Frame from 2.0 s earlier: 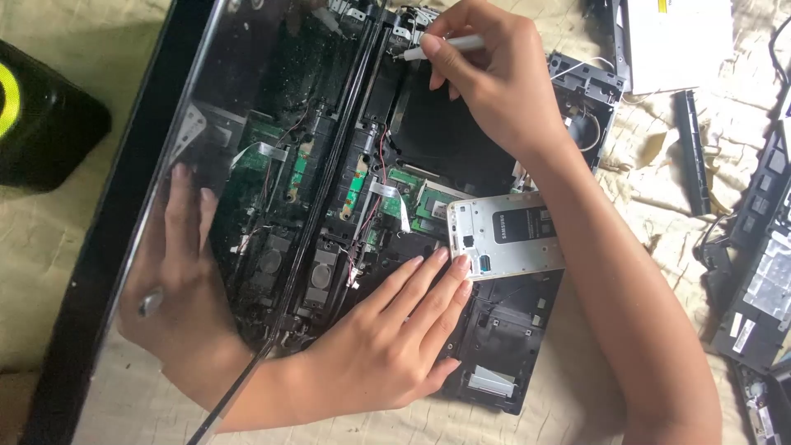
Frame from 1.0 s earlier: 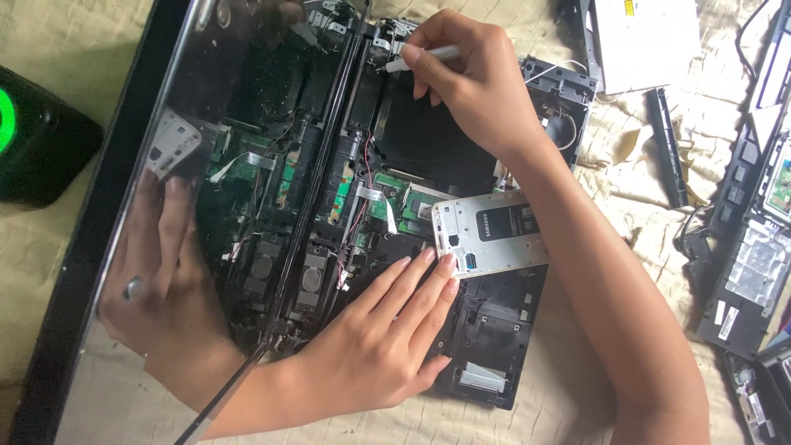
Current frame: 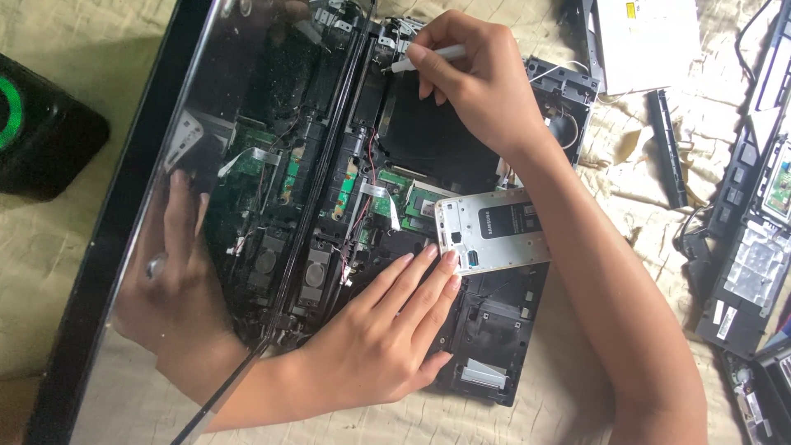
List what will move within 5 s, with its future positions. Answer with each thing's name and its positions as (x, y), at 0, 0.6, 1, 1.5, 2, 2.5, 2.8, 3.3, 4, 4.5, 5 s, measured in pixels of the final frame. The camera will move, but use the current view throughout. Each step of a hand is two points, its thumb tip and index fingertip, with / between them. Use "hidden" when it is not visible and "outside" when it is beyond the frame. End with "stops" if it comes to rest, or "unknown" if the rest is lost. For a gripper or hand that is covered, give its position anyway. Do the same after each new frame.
white precision screwdriver: (424, 59) (426, 69) (426, 73) (529, 341) (518, 362) (510, 355) (527, 340) (537, 340) (512, 353) (504, 356) (498, 360)
left hand: (451, 352)/(456, 278) (453, 354)/(457, 279) (454, 359)/(458, 281) (441, 376)/(440, 308) (476, 390)/(461, 346) (461, 338)/(448, 341) (437, 320)/(420, 340) (434, 315)/(414, 339) (453, 360)/(456, 336) (458, 351)/(433, 347) (457, 341)/(425, 344)
right hand: (411, 49)/(417, 62) (407, 54)/(417, 76) (419, 45)/(411, 84) (554, 357)/(517, 334) (525, 373)/(501, 362) (521, 365)/(492, 351) (546, 334)/(516, 337) (518, 347)/(525, 340) (507, 355)/(503, 348) (498, 360)/(496, 352) (485, 366)/(486, 356)

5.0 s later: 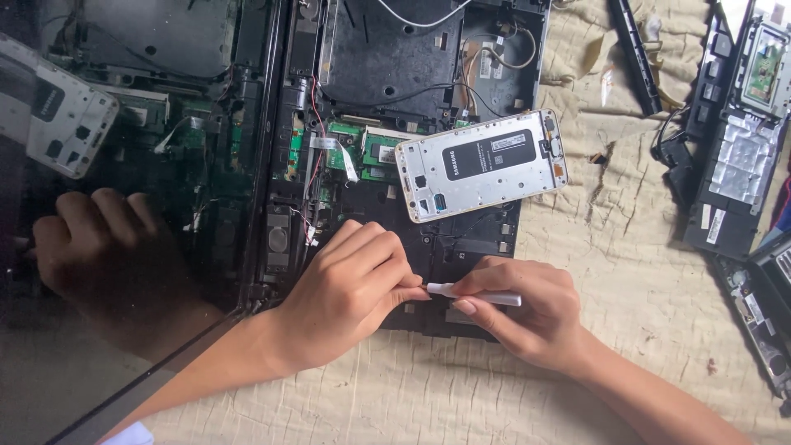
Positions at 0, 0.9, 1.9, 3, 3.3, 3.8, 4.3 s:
white precision screwdriver: (472, 293) (474, 286) (475, 283) (476, 282) (479, 283) (623, 232) (628, 195)
left hand: (430, 282)/(397, 289) (435, 303)/(421, 272) (429, 281)/(421, 272) (425, 277)/(420, 225) (423, 269)/(429, 199) (431, 277)/(435, 212) (436, 275)/(442, 218)
right hand: (460, 301)/(460, 292) (466, 295)/(463, 288) (468, 290)/(469, 285) (471, 288)/(468, 284) (473, 288)/(471, 285) (604, 240)/(598, 227) (581, 207)/(599, 195)

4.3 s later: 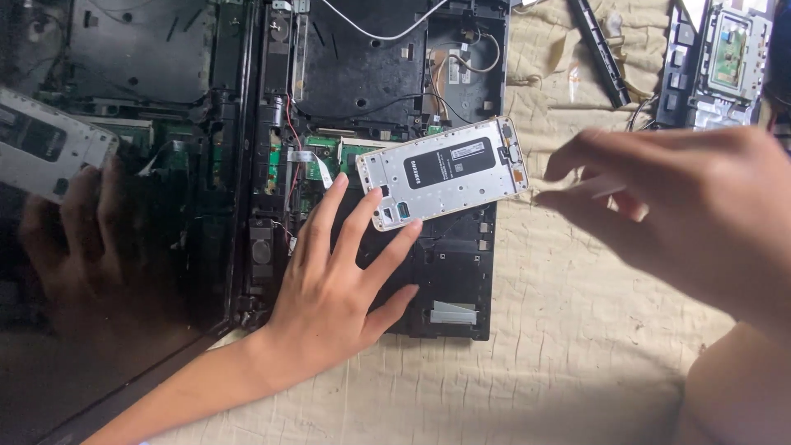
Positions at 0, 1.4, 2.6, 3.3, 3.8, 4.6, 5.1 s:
white precision screwdriver: (587, 190) (534, 185) hidden (532, 179) (504, 176) (523, 216) (522, 213)
left hand: (416, 281)/(416, 225) (436, 333)/(443, 243) (434, 328)/(440, 244) stops
right hand: (544, 205)/(561, 192) (513, 195)/(528, 184) (517, 218)/(517, 197) (517, 191)/(536, 181) (505, 191)/(520, 175) (522, 235)/(521, 213) (520, 223)/(518, 194)

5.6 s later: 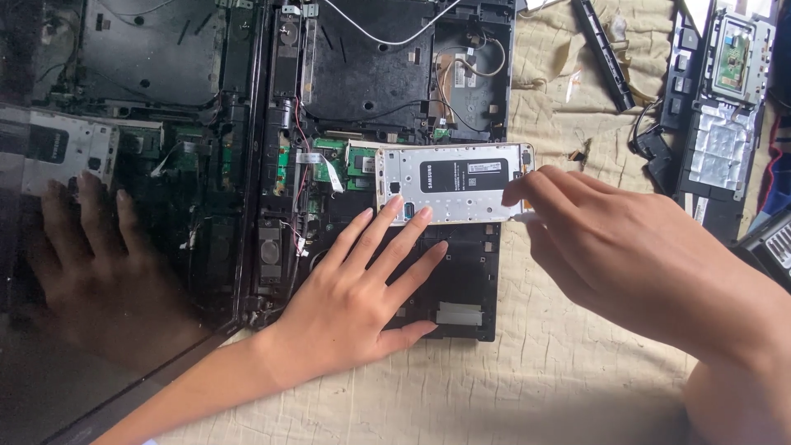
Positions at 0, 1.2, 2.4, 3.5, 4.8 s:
right hand: (530, 229)/(523, 208) (537, 228)/(544, 213) (530, 232)/(541, 207) (534, 219)/(551, 228) (528, 222)/(535, 215)

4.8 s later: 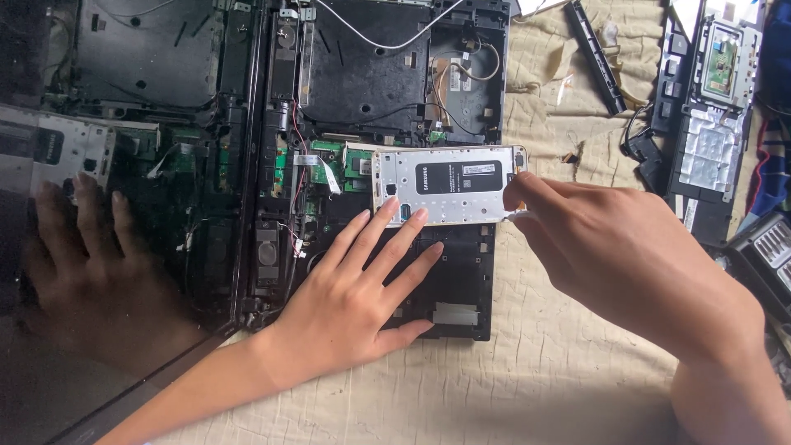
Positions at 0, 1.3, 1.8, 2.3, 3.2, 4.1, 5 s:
white precision screwdriver: (520, 215) hidden (526, 212) (529, 211) (534, 209) outside (326, 11)
left hand: (437, 326)/(443, 248) (437, 324)/(441, 248) (436, 321)/(439, 247) (436, 321)/(442, 247) (434, 324)/(437, 251) (431, 318)/(435, 246) (433, 308)/(432, 249)
right hand: (520, 225)/(526, 218) (520, 214)/(517, 193) (521, 232)/(517, 205) (523, 196)/(513, 187) (515, 204)/(509, 170) (307, 1)/outside (306, 23)/(306, 16)

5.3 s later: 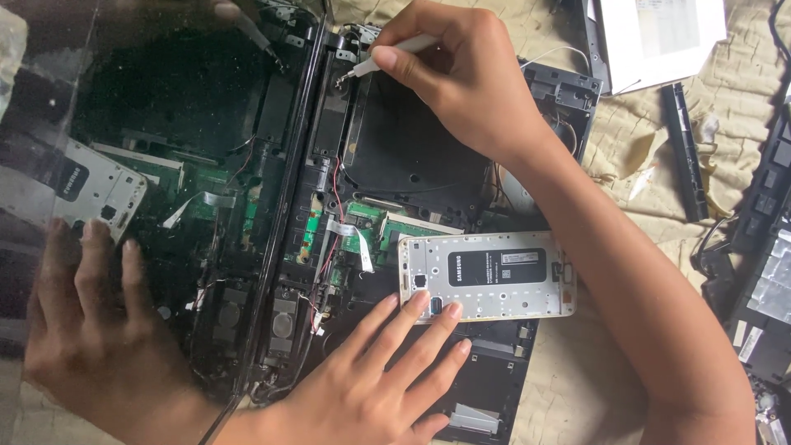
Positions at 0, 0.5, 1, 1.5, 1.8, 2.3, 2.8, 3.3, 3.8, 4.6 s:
white precision screwdriver: (388, 57) (387, 59) (386, 55) (397, 56) (508, 143) (707, 298) (576, 277) (564, 273) stops
silver Samsung phone frame: (488, 276) (488, 276) (487, 275) (488, 274) (483, 274) (456, 297) (452, 278) stops
left hand: (453, 414)/(463, 345) (453, 415)/(463, 344) (451, 413)/(461, 345) (449, 416)/(462, 349) (448, 417)/(468, 349) (490, 419)/(486, 318) (501, 387)/(515, 307) (490, 361)/(511, 311) stops
right hand: (371, 52)/(378, 55) (370, 55)/(373, 60) (371, 38)/(380, 62) (387, 44)/(397, 68) (583, 66)/(606, 99) (684, 302)/(691, 277) (551, 277)/(550, 263) (552, 270)/(556, 262) stops

